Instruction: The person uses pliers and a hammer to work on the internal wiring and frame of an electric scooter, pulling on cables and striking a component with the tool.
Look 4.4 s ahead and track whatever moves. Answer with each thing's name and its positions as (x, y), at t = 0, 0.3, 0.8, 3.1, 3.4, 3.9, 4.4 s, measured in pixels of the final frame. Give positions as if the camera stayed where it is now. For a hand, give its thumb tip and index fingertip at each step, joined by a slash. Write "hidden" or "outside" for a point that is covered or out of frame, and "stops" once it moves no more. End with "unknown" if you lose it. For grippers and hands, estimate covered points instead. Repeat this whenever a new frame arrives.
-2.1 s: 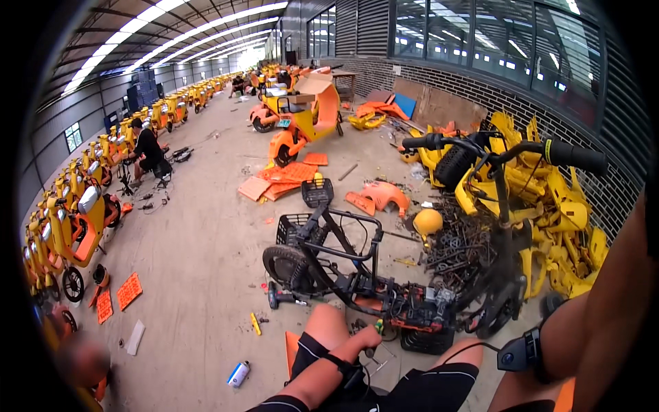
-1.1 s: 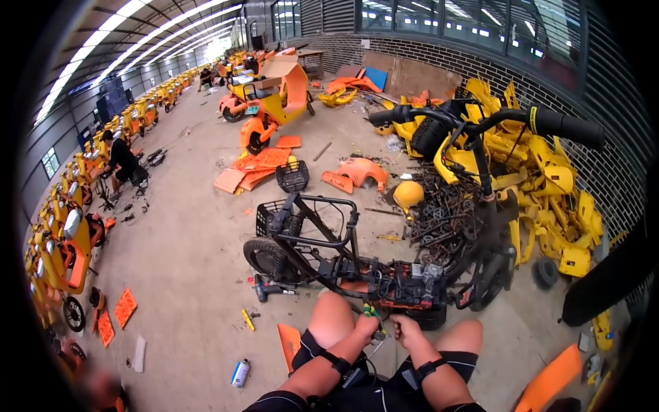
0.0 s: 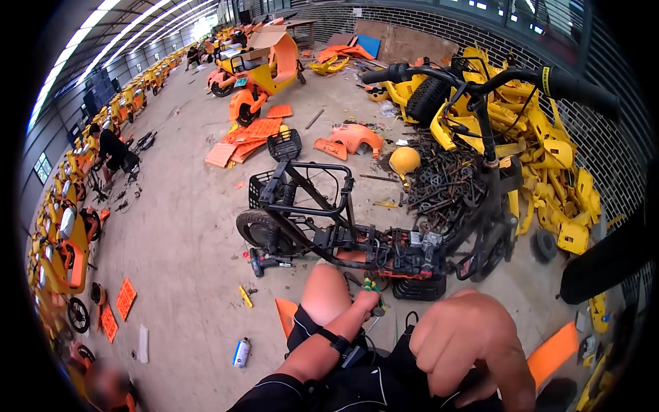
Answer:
green and yellow pliers: (370, 285) (365, 282) (362, 283) (367, 250) (375, 254) (372, 249) (365, 253)
left hand: (379, 295)/(379, 296) (374, 291)/(371, 291) (372, 292)/(372, 290) (371, 272)/(367, 259) (380, 274)/(376, 259) (374, 272)/(373, 257) (369, 274)/(365, 260)
right hand: (461, 398)/outside (424, 333)/(405, 318) (347, 347)/(325, 340) (385, 278)/(379, 269) (394, 279)/(390, 271) (395, 274)/(391, 267) (389, 277)/(386, 271)

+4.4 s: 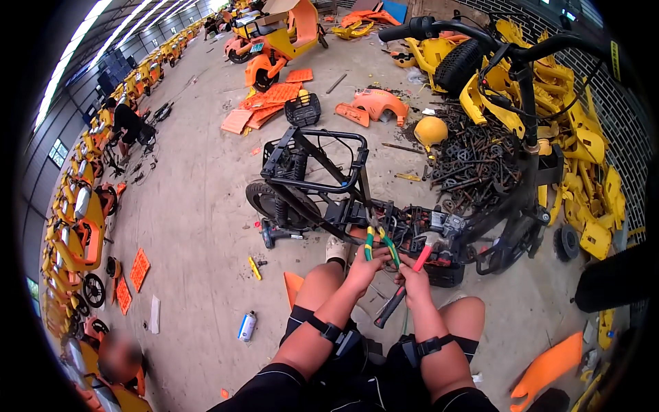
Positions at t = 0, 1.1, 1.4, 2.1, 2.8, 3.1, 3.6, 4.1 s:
claw hammer with red and black handle: (414, 271) (418, 275) (417, 273) (420, 266) (409, 262) stops
left hand: (380, 260)/(377, 243) (390, 255)/(386, 238) (388, 254)/(383, 239) (389, 253)/(386, 239) (401, 241)/(387, 244) (401, 242)/(381, 242) (399, 243)/(381, 241) (397, 236)/(394, 240)

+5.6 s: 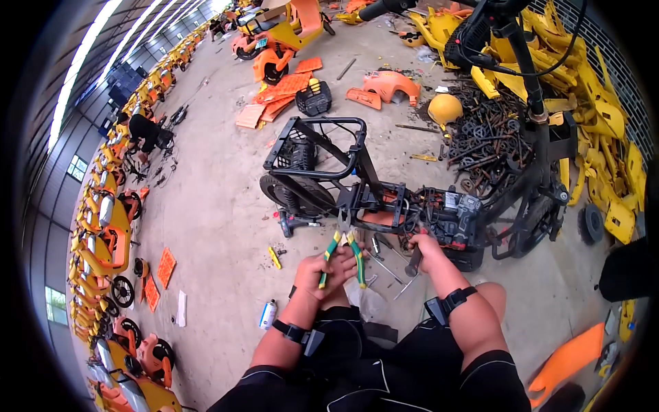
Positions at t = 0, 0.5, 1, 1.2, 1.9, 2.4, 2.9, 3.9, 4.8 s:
green and yellow pliers: (344, 242) (345, 252) (340, 258) (342, 259) (344, 245) (402, 263) (422, 259) (418, 262) (427, 272)
claw hammer with red and black handle: (418, 249) (401, 244) (399, 249) (402, 248) (372, 257) (398, 262) (410, 235) (215, 234) (203, 205)
left hand: (328, 267)/(339, 249) (342, 271)/(347, 256) (339, 272)/(343, 258) (340, 273)/(345, 259) (344, 249)/(353, 249) (393, 265)/(384, 254) (409, 241)/(421, 248) (228, 241)/(229, 246) (210, 216)/(215, 217)
right hand: (409, 241)/(409, 242) (395, 242)/(397, 242) (392, 246)/(394, 247) (396, 245)/(397, 246) (377, 273)/(374, 245) (394, 254)/(392, 257) (415, 255)/(412, 257) (428, 238)/(422, 245) (427, 255)/(425, 257)

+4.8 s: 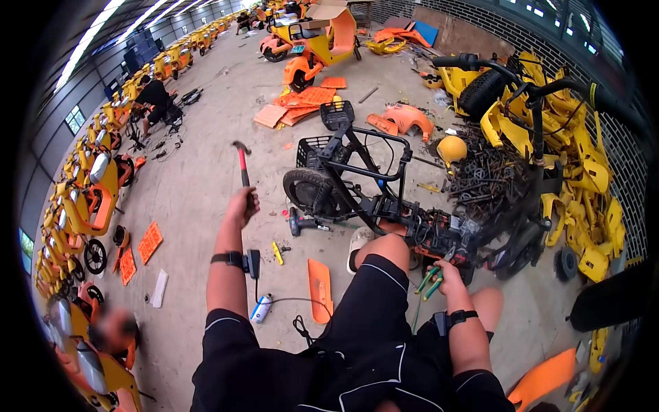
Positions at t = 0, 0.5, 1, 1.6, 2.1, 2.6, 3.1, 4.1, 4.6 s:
green and yellow pliers: (436, 276) (433, 284) (435, 288) (414, 258) (413, 262) (423, 249) (318, 229) (386, 132) (379, 131)
claw hammer with red and black handle: (245, 177) hidden hidden (285, 219) (428, 259) (433, 259) (446, 257) (422, 221) (428, 217)
left hand: (249, 189)/(254, 192) (276, 321)/(273, 323) (265, 341)/(269, 339) (308, 250)/(307, 256) (412, 282)/(401, 276) (416, 287)/(405, 260) (330, 243)/(334, 235) (385, 148)/(371, 132) (381, 151)/(366, 137)
right hand: (438, 261)/(435, 263) (436, 265)/(435, 267) (434, 269)/(433, 272) (412, 245)/(417, 242) (416, 253)/(409, 255) (422, 259)/(421, 248) (439, 256)/(434, 248) (422, 224)/(429, 231) (428, 220)/(435, 227)

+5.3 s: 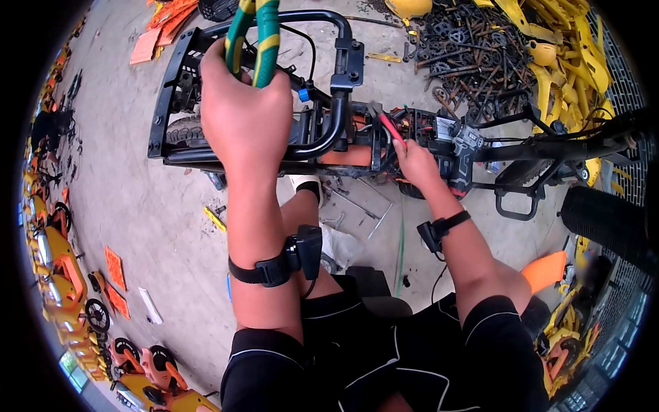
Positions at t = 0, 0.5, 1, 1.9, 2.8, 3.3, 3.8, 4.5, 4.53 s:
green and yellow pliers: (254, 31) (262, 39) (268, 40) (268, 56) (279, 64) (274, 37) (420, 146) (395, 120) (397, 122)
claw hammer with red and black handle: (395, 137) (403, 128) (402, 126) (453, 107) (462, 122) (424, 152) (419, 150) (476, 149) (476, 147)
left hand: (275, 72)/(227, 46) (278, 74)/(232, 46) (277, 77)/(237, 42) (282, 75)/(241, 40) (272, 75)/(235, 45) (295, 75)/(249, 38) (427, 179)/(417, 174) (414, 133)/(408, 153) (411, 132)/(409, 156)
right hand: (401, 138)/(409, 148) (403, 125)/(404, 134) (399, 127)/(402, 150) (433, 112)/(420, 128) (443, 136)/(446, 153) (411, 169)/(429, 158) (419, 182)/(431, 170) (476, 179)/(483, 166) (477, 178)/(483, 165)

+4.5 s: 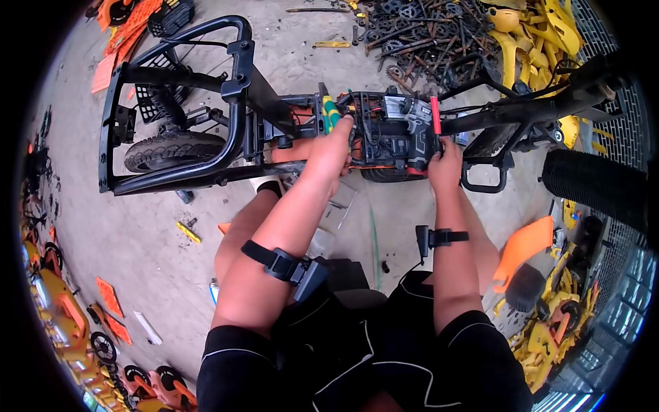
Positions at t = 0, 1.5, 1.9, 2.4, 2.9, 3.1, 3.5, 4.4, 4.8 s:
claw hammer with red and black handle: (436, 122) (357, 57) stops
left hand: (346, 117)/(348, 142) (334, 142)/(319, 145) (331, 141)/(316, 143) (335, 147)/(322, 147) (349, 152)/(345, 150) (347, 149)/(344, 149) (344, 150)/(324, 152) (351, 147)/(337, 148) (361, 144)/(347, 142)
right hand: (437, 153)/(442, 139) (320, 124)/(353, 119) (317, 125)/(344, 114) (321, 123)/(346, 120) (322, 125)/(346, 121) (321, 126)/(347, 118) (317, 131)/(344, 118) (322, 133)/(343, 116) (328, 132)/(346, 116)

